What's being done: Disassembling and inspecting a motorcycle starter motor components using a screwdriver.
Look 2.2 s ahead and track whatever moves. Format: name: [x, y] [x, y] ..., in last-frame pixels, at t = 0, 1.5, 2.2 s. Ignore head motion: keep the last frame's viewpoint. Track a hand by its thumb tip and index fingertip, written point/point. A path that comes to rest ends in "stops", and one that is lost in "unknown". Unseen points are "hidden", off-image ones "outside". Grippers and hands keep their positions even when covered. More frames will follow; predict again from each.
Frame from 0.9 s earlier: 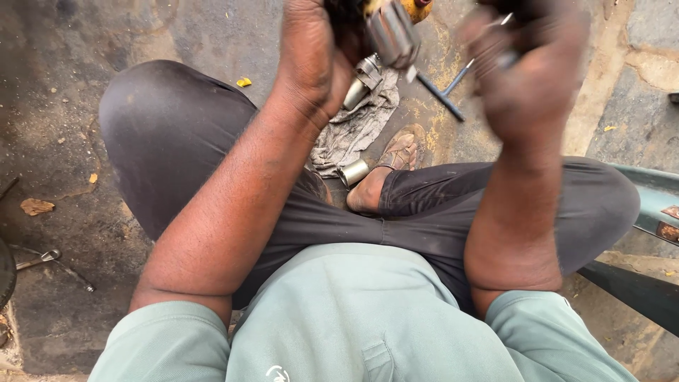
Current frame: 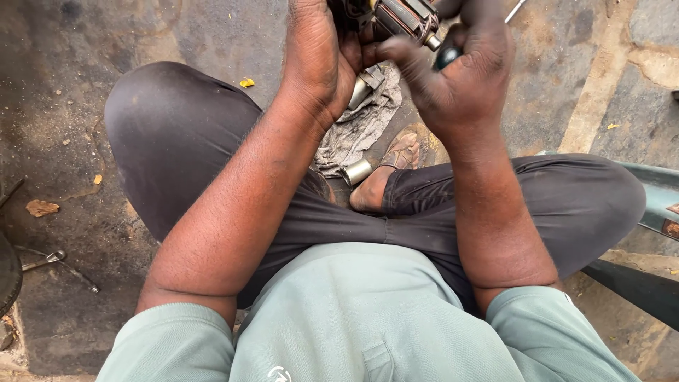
starter motor armature: [395, 13] [645, 52] [506, 26]
metal starter motor end housing: [348, 13] [433, 53] [452, 91]
green-handled screwdriver: [450, 53] [536, 115] hidden
left hand: outside [394, 1]/[467, 56] [407, 47]/[497, 105]
right hand: [386, 54]/outside outside/[654, 47] outside

